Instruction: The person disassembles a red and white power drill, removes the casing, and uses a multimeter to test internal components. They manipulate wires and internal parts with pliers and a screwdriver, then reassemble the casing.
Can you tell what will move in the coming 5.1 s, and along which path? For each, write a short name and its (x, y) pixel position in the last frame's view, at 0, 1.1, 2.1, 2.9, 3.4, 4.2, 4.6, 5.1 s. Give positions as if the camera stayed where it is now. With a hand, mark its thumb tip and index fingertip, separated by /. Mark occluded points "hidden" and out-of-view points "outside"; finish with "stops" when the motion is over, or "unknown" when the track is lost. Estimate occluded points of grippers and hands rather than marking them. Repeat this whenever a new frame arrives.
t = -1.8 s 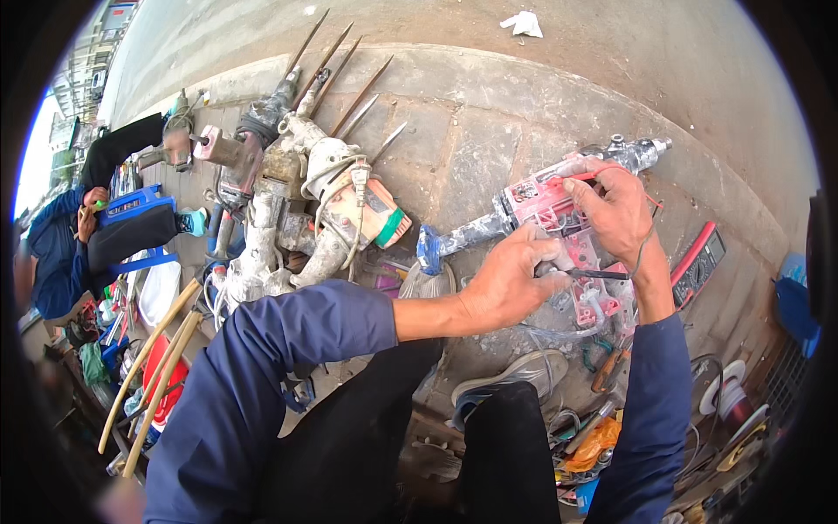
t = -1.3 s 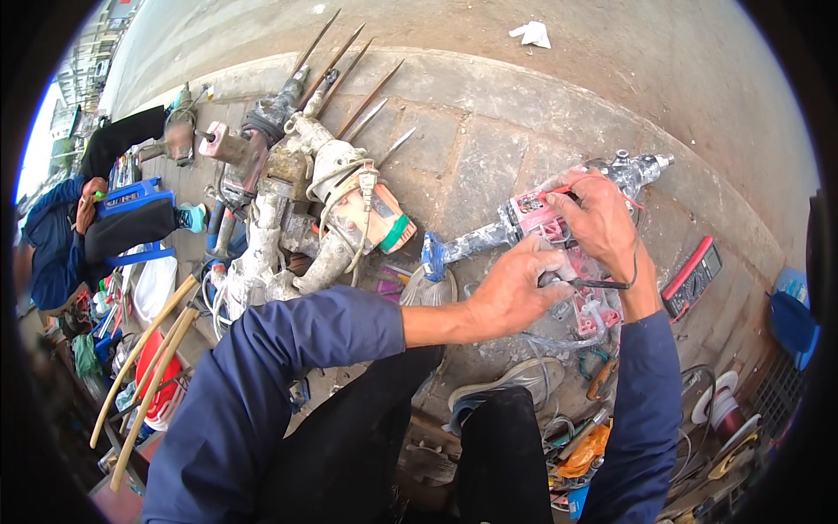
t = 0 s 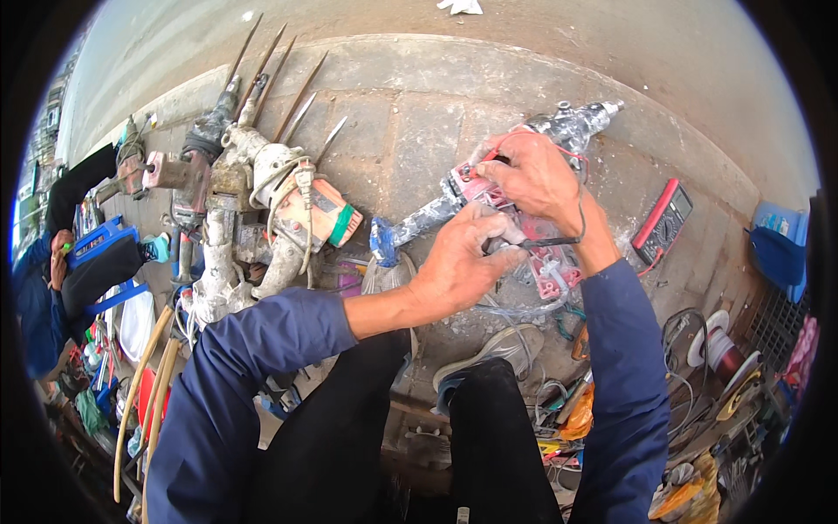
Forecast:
red multimeter probe: (490, 156) (566, 197) (567, 240) (598, 217) stops
black multimeter probe: (543, 242) (531, 239) (543, 244) (580, 222) (573, 227) stops
gray power cord with plug: (499, 242) (481, 239) (476, 237) (463, 227) stops
left hand: (518, 258)/(513, 243) (507, 256)/(503, 240) (505, 254)/(503, 241) (485, 233)/(487, 229) stops
right hand: (484, 170)/(487, 167) (560, 201)/(553, 191) (540, 246)/(544, 230) (586, 224)/(592, 210) stops

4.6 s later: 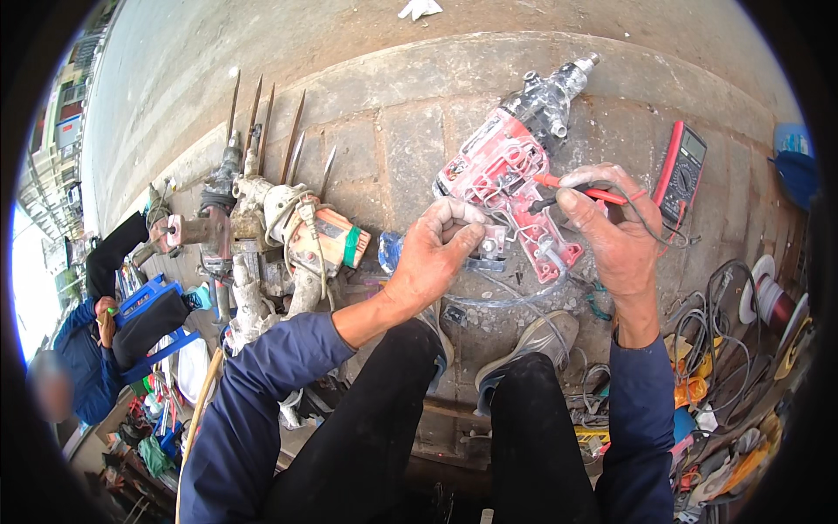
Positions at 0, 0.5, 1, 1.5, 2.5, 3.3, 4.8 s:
red multimeter probe: (576, 187) (577, 187) (581, 185) (579, 185) (545, 175) (538, 178) (532, 221)
black multimeter probe: (550, 200) (551, 199) (554, 196) (554, 196) (497, 186) (494, 193) (490, 218)
gray power cord with plug: (456, 227) (456, 227) (453, 228) (451, 220) (455, 198) (454, 212) (450, 219)
left hand: (480, 227)/(482, 220) (480, 228)/(479, 223) (475, 229)/(474, 219) (471, 220)/(473, 219) (476, 209)/(459, 204) (473, 216)/(466, 210) (470, 223)/(470, 212)
right hand: (565, 197)/(570, 182) (566, 195)/(570, 180) (570, 195)/(573, 180) (570, 195)/(573, 181) (517, 188)/(516, 171) (512, 194)/(510, 175) (512, 233)/(516, 220)

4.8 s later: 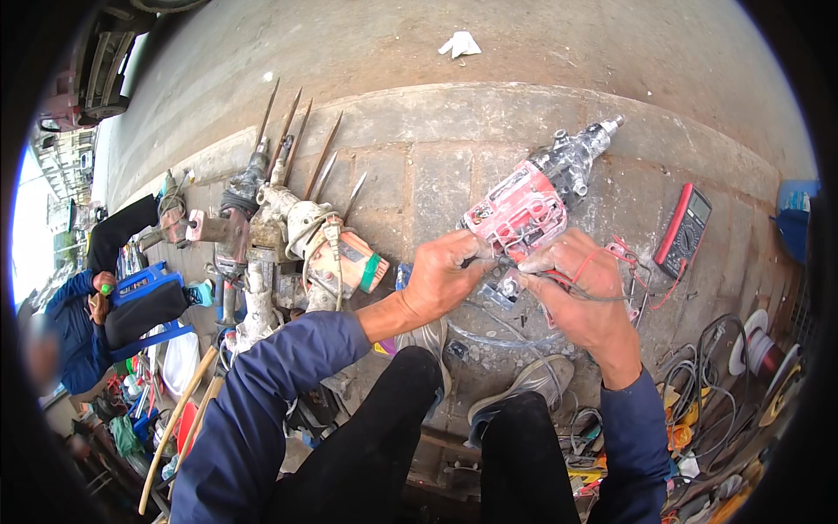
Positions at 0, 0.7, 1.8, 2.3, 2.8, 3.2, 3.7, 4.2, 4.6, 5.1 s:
red multimeter probe: (550, 271) (554, 265) (545, 267) (542, 268) (548, 275) (546, 267) (573, 225) (564, 232) stops
black multimeter probe: (513, 265) (520, 258) (514, 257) (514, 257) (521, 263) (512, 256) (526, 234) stops
gray power cord with plug: (471, 259) (473, 247) (478, 247) (479, 246) (481, 243) (484, 255) (480, 245) (478, 246) (476, 246) (467, 243)
left hand: (489, 265)/(491, 255) (493, 252)/(495, 246) (493, 233)/(500, 234) (498, 232)/(503, 237) (502, 248)/(492, 232) (499, 260)/(505, 244) (496, 254)/(498, 245) (498, 254)/(496, 247) (494, 253)/(491, 249) (485, 251)/(484, 243)
right hand: (531, 280)/(536, 269) (534, 274)/(540, 261) (538, 277)/(540, 268) (535, 273)/(536, 265) (533, 271)/(535, 264) (532, 270)/(534, 256) (565, 232)/(564, 225) (557, 237)/(555, 227) (556, 237)/(555, 226) (550, 240)/(552, 227)

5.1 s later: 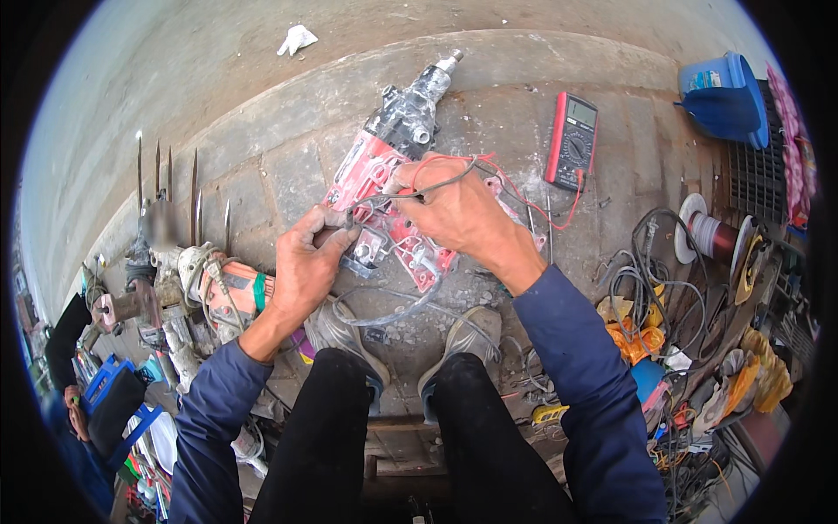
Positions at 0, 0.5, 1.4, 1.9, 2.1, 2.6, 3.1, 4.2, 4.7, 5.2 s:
black multimeter probe: (376, 202) (373, 199) (375, 203) (378, 203) (378, 203) (378, 208) (378, 215) stops
gray power cord with plug: (329, 233) (330, 233) (337, 233) (337, 233) (336, 235) (335, 236) (335, 242) stops
right hand: (402, 201)/(401, 188) (404, 200)/(407, 191) (410, 195)/(416, 189) (412, 191)/(417, 184) (413, 192)/(416, 183) (417, 198)/(416, 184) (417, 197)/(411, 185) (422, 196)/(412, 185) (423, 197)/(411, 183) (422, 201)/(418, 192)

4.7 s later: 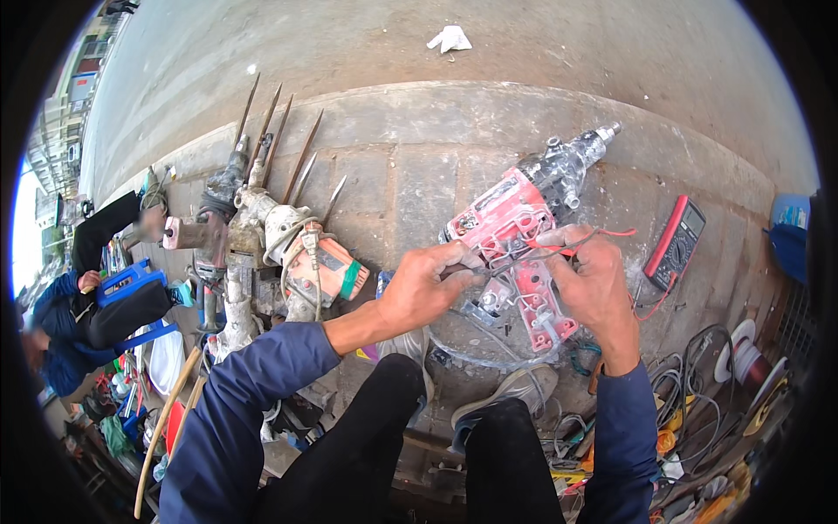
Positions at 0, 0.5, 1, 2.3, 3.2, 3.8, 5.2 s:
red multimeter probe: (551, 249) (554, 253) (556, 253) (555, 257) (551, 255) (550, 249) (622, 336)
black multimeter probe: (508, 263) (505, 260) (504, 260) (510, 256) (509, 257) (515, 254) (642, 325)
right hand: (555, 258)/(548, 240) (553, 261)/(552, 252) (551, 259)/(561, 260) (552, 261)/(549, 246) (549, 261)/(552, 248) (546, 255)/(553, 246) (657, 299)/(640, 302)

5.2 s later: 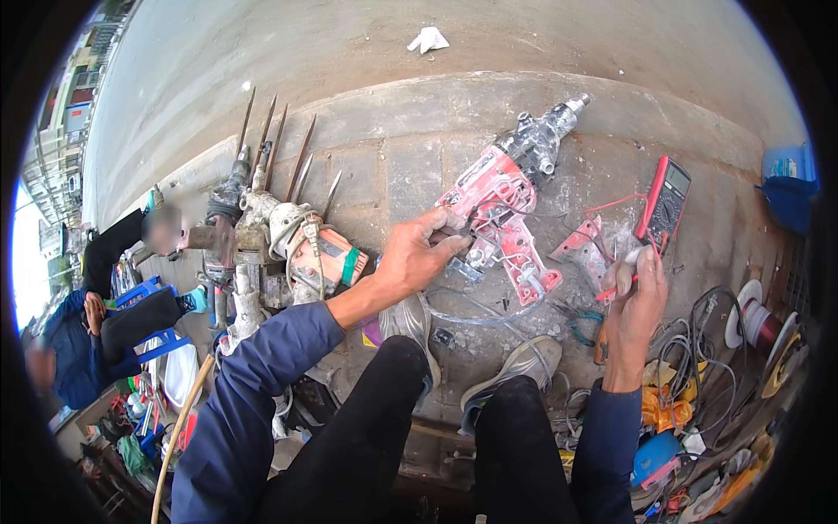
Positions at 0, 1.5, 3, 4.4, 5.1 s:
red and white power drill: (501, 181) (490, 186) (542, 226) (528, 211) (528, 211)
black multimeter probe: (631, 278) (537, 323) hidden hidden hidden
gray power cord with plug: (445, 236) (477, 308) (587, 268) (597, 269) (599, 244)
left hand: (464, 241)/(462, 234) (436, 256)/(420, 234) (522, 323)/(509, 319) (562, 287)/(566, 268) (557, 280)/(563, 264)
right hand: (642, 251)/(626, 256) (562, 270)/(521, 282) (597, 269)/(581, 263) (622, 272)/(610, 265) (626, 216)/(601, 215)

